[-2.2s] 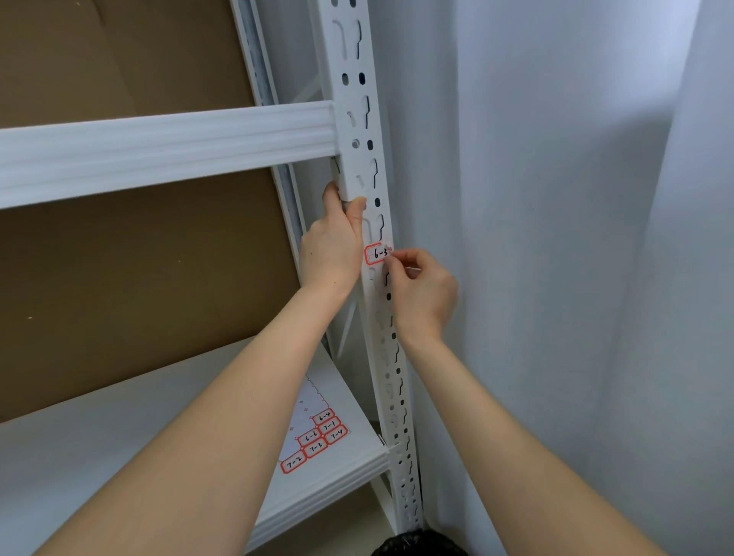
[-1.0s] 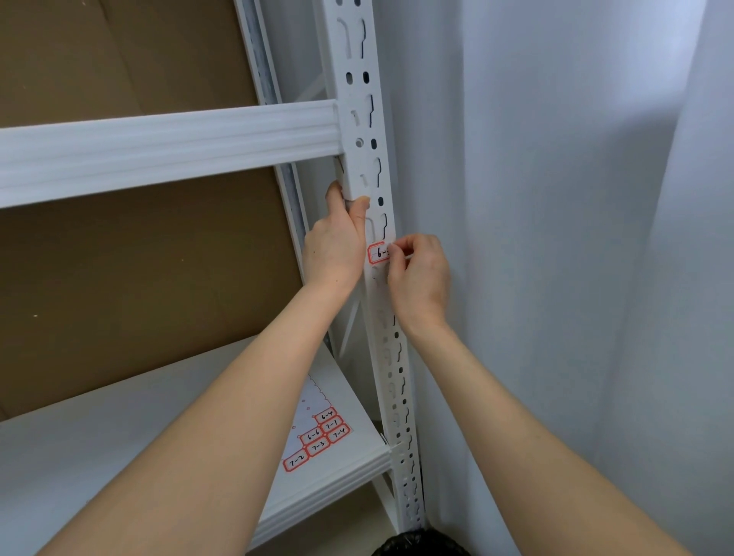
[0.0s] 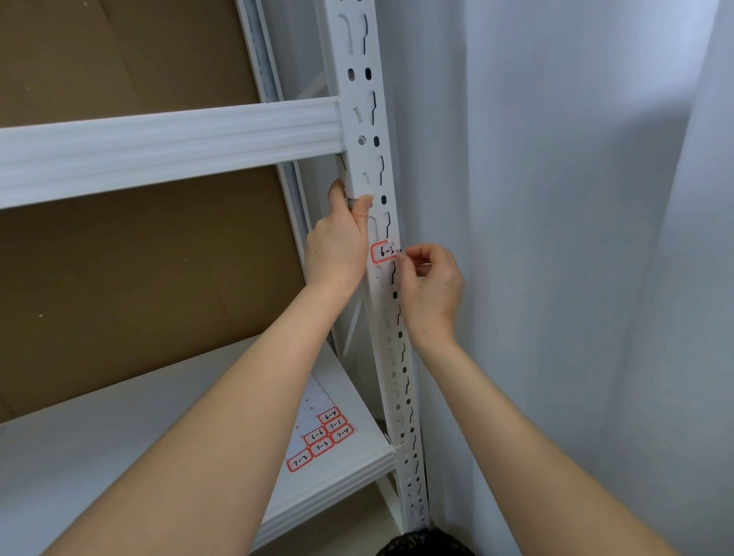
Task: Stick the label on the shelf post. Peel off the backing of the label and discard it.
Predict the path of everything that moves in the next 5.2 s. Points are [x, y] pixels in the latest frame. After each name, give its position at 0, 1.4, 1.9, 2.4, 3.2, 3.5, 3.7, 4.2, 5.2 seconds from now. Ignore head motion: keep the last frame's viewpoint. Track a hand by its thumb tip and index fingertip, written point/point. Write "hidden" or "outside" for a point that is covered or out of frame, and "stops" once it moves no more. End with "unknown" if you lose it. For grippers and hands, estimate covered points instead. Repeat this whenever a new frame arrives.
tiny scrap of label backing: hidden hidden hidden hidden [438, 382] [443, 444] [439, 457] [434, 495] hidden
left hand: [362, 191]/[342, 181] [363, 193]/[342, 181] [362, 192]/[342, 182] [361, 191]/[341, 182] [429, 382]/[441, 370] [443, 446]/[445, 437] [438, 458]/[441, 458] [425, 483]/[437, 495] [413, 529]/[413, 531]
right hand: [401, 253]/[405, 253] [394, 243]/[396, 242] [395, 255]/[391, 258] [391, 245]/[392, 259] [436, 388]/[434, 397] [453, 453]/[438, 450] [452, 480]/[436, 463] [456, 489]/[445, 481] [438, 501]/[433, 500]

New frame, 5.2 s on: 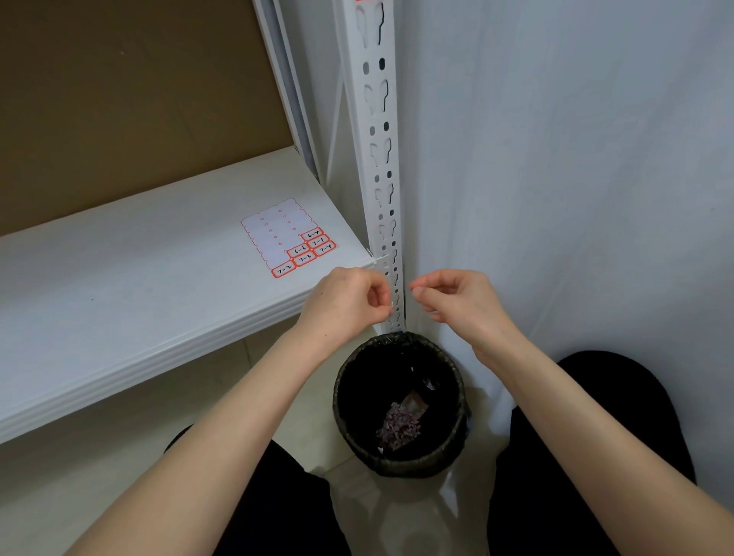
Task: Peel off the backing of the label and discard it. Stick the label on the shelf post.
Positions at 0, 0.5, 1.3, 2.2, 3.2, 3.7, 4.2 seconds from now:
left hand: [387, 311]/[387, 310] [389, 242]/[388, 252] outside outside outside outside outside
right hand: [413, 288]/[408, 285] [404, 238]/[407, 259] outside [385, 6]/outside outside stops

